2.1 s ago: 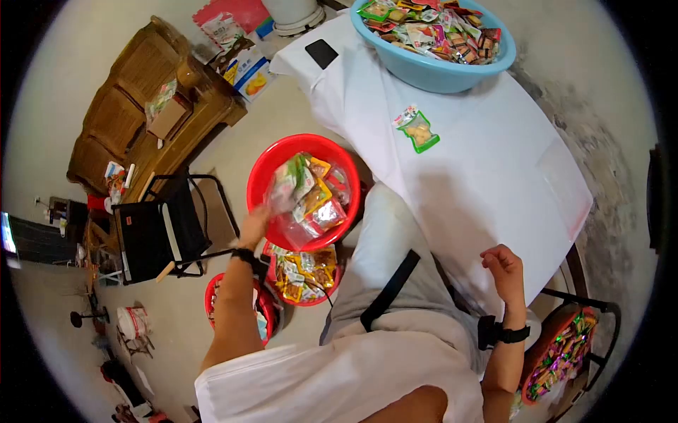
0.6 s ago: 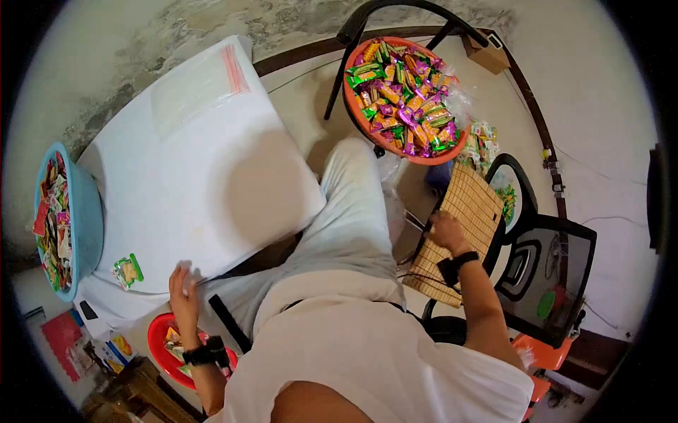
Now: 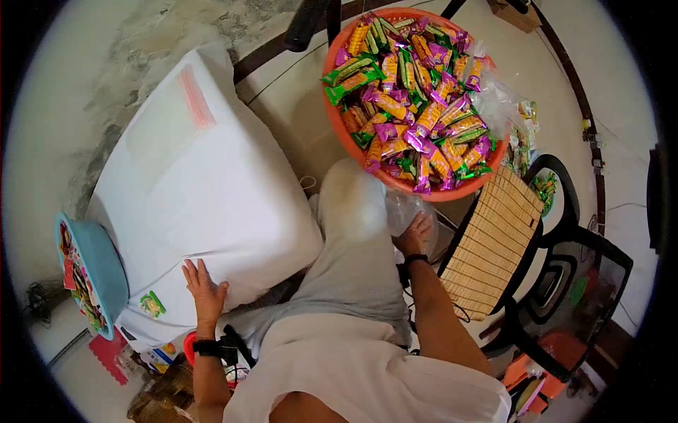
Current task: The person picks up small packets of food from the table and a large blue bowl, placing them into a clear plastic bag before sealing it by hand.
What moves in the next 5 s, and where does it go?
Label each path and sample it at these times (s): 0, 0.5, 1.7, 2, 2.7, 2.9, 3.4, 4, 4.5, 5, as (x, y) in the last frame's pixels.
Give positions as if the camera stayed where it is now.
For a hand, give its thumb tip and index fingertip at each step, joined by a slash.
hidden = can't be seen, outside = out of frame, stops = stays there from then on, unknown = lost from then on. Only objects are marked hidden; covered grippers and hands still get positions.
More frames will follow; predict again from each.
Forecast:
large clear plastic bag: (408, 220) (408, 226) (413, 381) (69, 169) (262, 95) (290, 125) stops
black metal-frame chair: hidden hidden hidden hidden hidden hidden (298, 285) (330, 327) (375, 346) (399, 363)
right hand: (386, 235)/(424, 210) (401, 226)/(411, 219) (611, 312)/(608, 279) unknown

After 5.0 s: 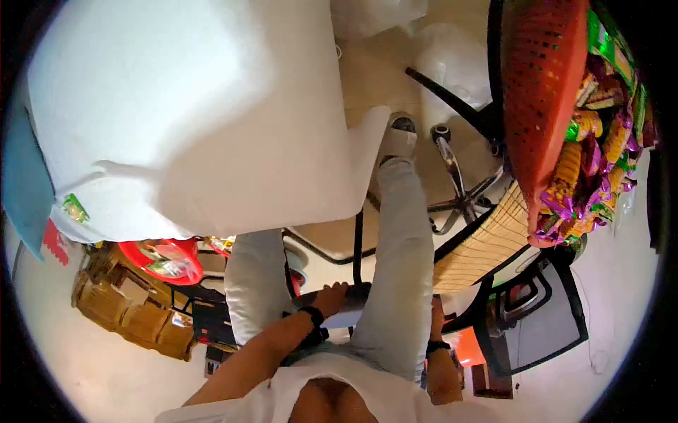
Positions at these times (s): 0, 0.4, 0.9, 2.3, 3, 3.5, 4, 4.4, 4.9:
office chair with bamboo seat mat: (482, 249) (498, 234) (475, 246) (386, 272) (329, 257) (316, 194) (269, 224) stops
black metal-frame chair: (347, 304) (388, 311) (368, 316) hidden hidden hidden hidden hidden hidden
left hand: (341, 298)/(340, 287) (379, 309)/(376, 300) (386, 296)/(386, 282) (368, 258)/(364, 241) (273, 241)/(273, 226) (260, 223)/(265, 202) (211, 259)/(197, 232) (105, 233)/(98, 225) (117, 219)/(98, 213)
right hand: (421, 303)/(435, 291) (462, 263)/(486, 244) (457, 266)/(479, 244) (474, 209)/(463, 211) (439, 218)/(446, 214) (454, 143)/(461, 136) (412, 239)/(430, 212) (196, 221)/(146, 172) (215, 112)/(299, 8)

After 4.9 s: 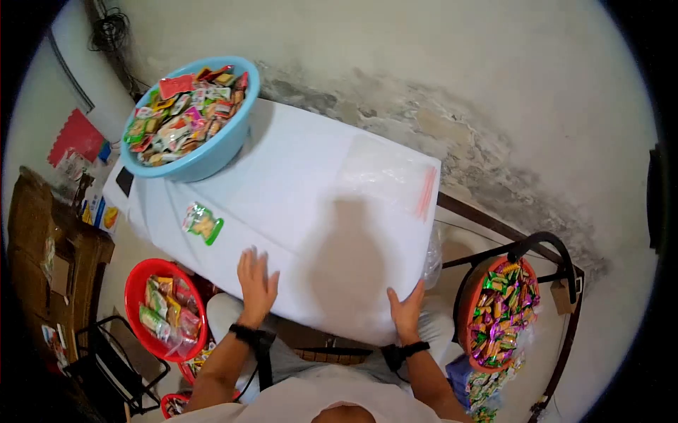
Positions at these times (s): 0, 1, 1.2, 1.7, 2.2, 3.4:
green-edged snack packet: (202, 224) (202, 224) (202, 224) (202, 224) (206, 223) (319, 239)
left hand: (283, 280)/(273, 263) (313, 337)/(311, 327) (315, 334)/(313, 323) (241, 261)/(248, 249) (206, 219)/(182, 208) (194, 139)/(193, 134)
right hand: (390, 289)/(424, 278) (390, 296)/(420, 279) (390, 291)/(418, 276) (390, 290)/(406, 272) (390, 291)/(399, 272) (332, 274)/(341, 247)

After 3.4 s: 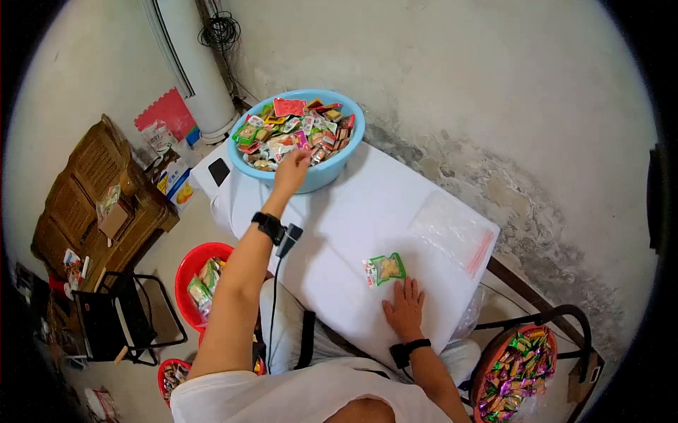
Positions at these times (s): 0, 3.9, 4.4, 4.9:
left hand: (307, 159)/(307, 155) (299, 380)/(295, 377) (298, 385)/(295, 383) (200, 364)/(199, 367)

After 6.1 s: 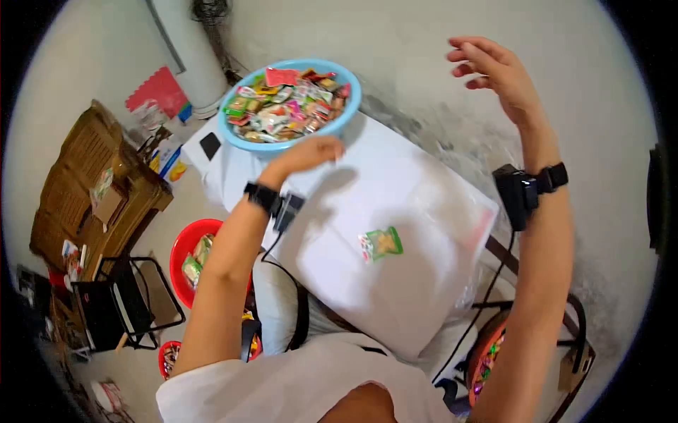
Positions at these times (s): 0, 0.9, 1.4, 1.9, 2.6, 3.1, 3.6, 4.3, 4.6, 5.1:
pink and white snack packet: (280, 116) (285, 113) (345, 152) (372, 212) stops
flat red snack packet: (282, 77) (282, 77) (282, 77) (282, 77) (282, 79) (308, 96) (336, 179) stops
red-edged brown snack packet: hidden hidden (320, 74) (320, 74) (320, 74) (320, 74) (320, 74) (316, 68) (340, 146) (336, 199)
left hand: (339, 152)/(338, 152) (272, 118)/(268, 116) (319, 156)/(321, 162) (292, 110)/(291, 105) (278, 80)/(269, 78) (287, 93)/(290, 92) (318, 122)/(320, 115) (306, 76)/(310, 75) (311, 142)/(321, 143) (281, 106)/(282, 98)
right hand: (466, 43)/(451, 43) (405, 193)/(402, 192) (397, 245)/(403, 233) (393, 247)/(404, 232) stops

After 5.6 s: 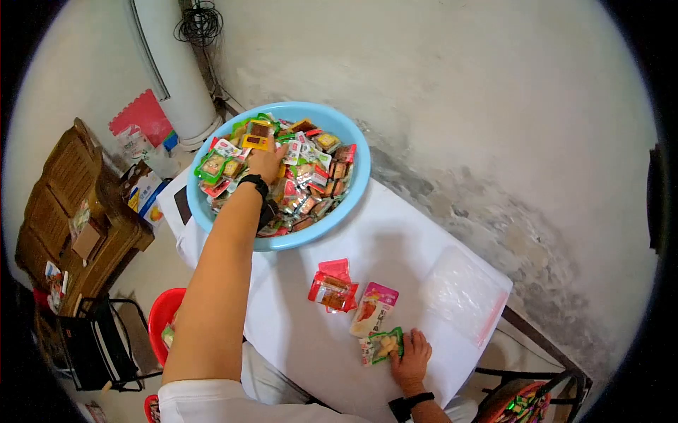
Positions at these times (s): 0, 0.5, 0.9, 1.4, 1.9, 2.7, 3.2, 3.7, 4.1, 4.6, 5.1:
handful of green and yellow snack packets: (273, 169) (261, 160) (229, 173) (326, 317) (344, 329) stops
handful of white and red snack packets: hidden hidden hidden hidden hidden hidden (275, 188) (270, 137) (312, 252) (324, 286) (319, 284)
left hand: (269, 158)/(285, 142) (254, 149)/(264, 140) (217, 137)/(220, 127) (315, 294)/(311, 277) (281, 220)/(287, 206) (275, 195)/(280, 160) (273, 192)/(276, 179) (251, 143)/(249, 128) (285, 269)/(284, 249) (291, 287)/(286, 267) (242, 202)/(237, 153)

